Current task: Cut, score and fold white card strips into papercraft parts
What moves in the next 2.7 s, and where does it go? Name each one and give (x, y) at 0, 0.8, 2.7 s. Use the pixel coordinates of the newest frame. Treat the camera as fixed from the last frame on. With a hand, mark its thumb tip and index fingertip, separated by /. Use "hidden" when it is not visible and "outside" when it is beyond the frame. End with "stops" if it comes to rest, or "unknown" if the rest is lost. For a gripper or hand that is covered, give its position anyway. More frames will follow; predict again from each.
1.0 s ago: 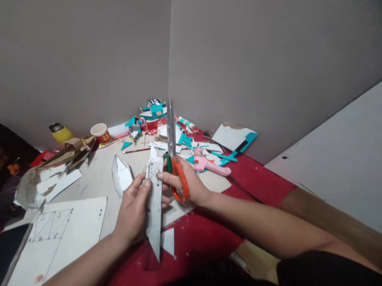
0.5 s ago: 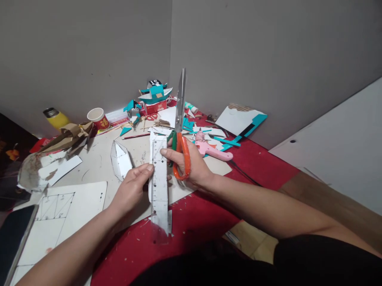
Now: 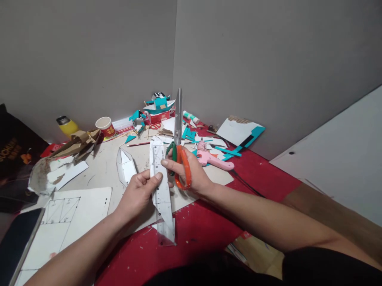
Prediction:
orange and green handled scissors: (178, 144) (178, 140) (189, 137)
pointed white card strip: (162, 191) (152, 184) (170, 180)
clear plastic ruler: (162, 194) (173, 186) hidden
left hand: (164, 175)/(171, 178) (149, 169)/(151, 168) (136, 165)/(138, 169)
right hand: (162, 163)/(170, 156) (164, 155)/(172, 152) (168, 153)/(174, 154)

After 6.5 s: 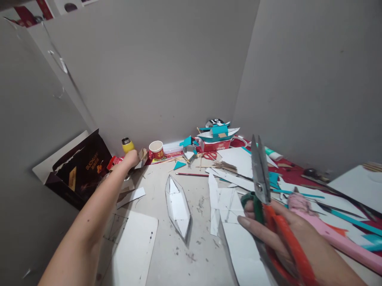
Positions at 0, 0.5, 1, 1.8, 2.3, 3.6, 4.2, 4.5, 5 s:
orange and green handled scissors: hidden hidden (271, 193) (268, 192) (273, 192) (308, 188) (274, 199) (262, 207) (298, 194)
pointed white card strip: hidden hidden (252, 253) (264, 267) (273, 268) (274, 252) (255, 274) (248, 272) (257, 252)
leaf-shaped brown cardboard piece: (141, 160) (127, 158) (200, 218) (236, 244) (241, 245) (241, 260) (225, 256) (224, 261) (230, 250)
left hand: (143, 156)/(141, 154) (132, 150)/(134, 150) (208, 195)/(200, 201) (228, 220)/(214, 215) (231, 221)/(213, 216) (237, 233)/(224, 218) (235, 228)/(224, 215) (231, 226)/(231, 216) (230, 224)/(225, 206)

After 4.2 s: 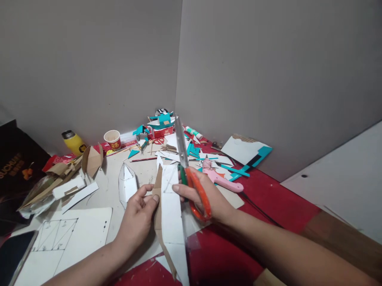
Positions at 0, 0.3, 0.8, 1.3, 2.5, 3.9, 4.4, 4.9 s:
orange and green handled scissors: (184, 165) (180, 173) (195, 158) (184, 169) (186, 165) (186, 173) (178, 181) (172, 188)
pointed white card strip: (173, 218) (171, 220) (176, 204) (171, 218) (171, 215) (150, 180) (145, 178) (142, 181)
leaf-shaped brown cardboard piece: (159, 216) (157, 220) (162, 211) (158, 215) (180, 221) (161, 184) (154, 181) (132, 210)
left hand: (164, 193)/(160, 187) (162, 193)/(165, 186) (161, 192)/(162, 179) (164, 193)/(167, 180) (172, 205)/(170, 186) (168, 196)/(168, 192) (159, 189)/(161, 185) (142, 179)/(141, 192)
right hand: (171, 188)/(180, 182) (168, 193)/(179, 183) (176, 178)/(187, 173) (168, 191)/(178, 181) (169, 184)/(181, 178) (168, 192)/(178, 182) (161, 202)/(170, 191) (157, 209)/(167, 196)

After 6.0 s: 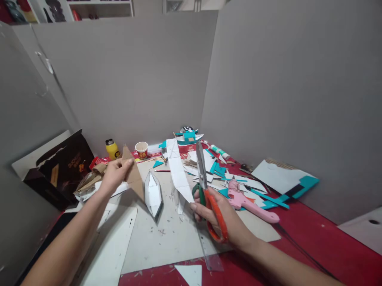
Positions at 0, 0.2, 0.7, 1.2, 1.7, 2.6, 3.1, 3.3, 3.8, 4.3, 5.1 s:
orange and green handled scissors: (204, 187) (200, 189) (195, 198) (192, 196) (189, 200) (189, 206) stops
pointed white card strip: (179, 175) (175, 179) (168, 187) (164, 200) (169, 208) (167, 216) (163, 214) (164, 210) (164, 213) (163, 215) (164, 217)
leaf-shaped brown cardboard piece: (135, 178) (118, 169) (110, 191) stops
left hand: (135, 161)/(133, 168) (129, 168)/(124, 165) (164, 167)/(167, 164) (161, 170)/(164, 168) (169, 176)/(171, 177) (170, 179)/(171, 184) (172, 178)/(173, 183) (168, 175)/(170, 174) (169, 177)/(171, 179) (171, 177)/(172, 181) (174, 180)/(174, 184)
right hand: (188, 202)/(197, 200) (186, 203)/(194, 202) (183, 212)/(191, 208) (190, 209)/(187, 210) (188, 213)/(185, 216) (187, 218)/(188, 221) (189, 219)/(188, 222) unknown

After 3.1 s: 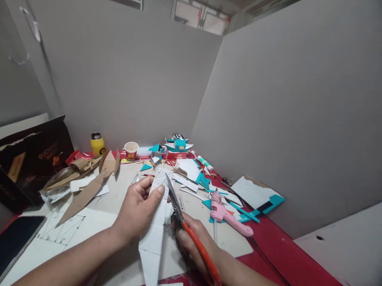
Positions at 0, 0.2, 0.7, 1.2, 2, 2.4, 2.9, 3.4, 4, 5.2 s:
orange and green handled scissors: (180, 217) (179, 217) (178, 217) (179, 218) (180, 219) (180, 219) (179, 219) (178, 219) (179, 221) (196, 197)
pointed white card strip: (154, 226) (155, 222) (154, 225) (153, 229) (155, 231) (158, 233) (158, 234) (160, 242) (163, 239) (155, 251)
left hand: (168, 186)/(168, 191) (163, 182)/(164, 181) (165, 184)/(165, 186) (167, 185)/(166, 188) (170, 189)/(169, 193) (169, 188)/(167, 193) (167, 188)/(166, 193) (164, 184)/(159, 194) (167, 184)/(163, 193) (188, 211)/(191, 219)

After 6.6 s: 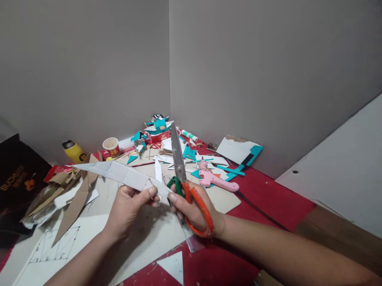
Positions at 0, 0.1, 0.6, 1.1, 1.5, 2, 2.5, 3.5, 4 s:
orange and green handled scissors: (181, 177) (178, 176) (163, 197) (160, 205) (161, 206) (161, 209) (161, 208) (161, 206) (162, 204)
pointed white card strip: (122, 174) (110, 167) (66, 149) (79, 147) (82, 146) (82, 146) (81, 146) (80, 150) (80, 158)
left hand: (155, 187)/(156, 192) (145, 180)/(144, 183) (109, 169)/(110, 164) (117, 172)/(115, 171) (119, 174)/(116, 172) (119, 175)/(116, 170) (118, 176)/(116, 170) (119, 177)/(119, 172) (125, 176)/(124, 176)
right hand: (168, 194)/(172, 196) (169, 194)/(173, 198) (163, 217)/(164, 214) (160, 224)/(168, 221) (161, 225)/(167, 223) (159, 225)/(167, 225) (160, 225)/(169, 226) (160, 225)/(172, 223) (161, 220)/(169, 221)

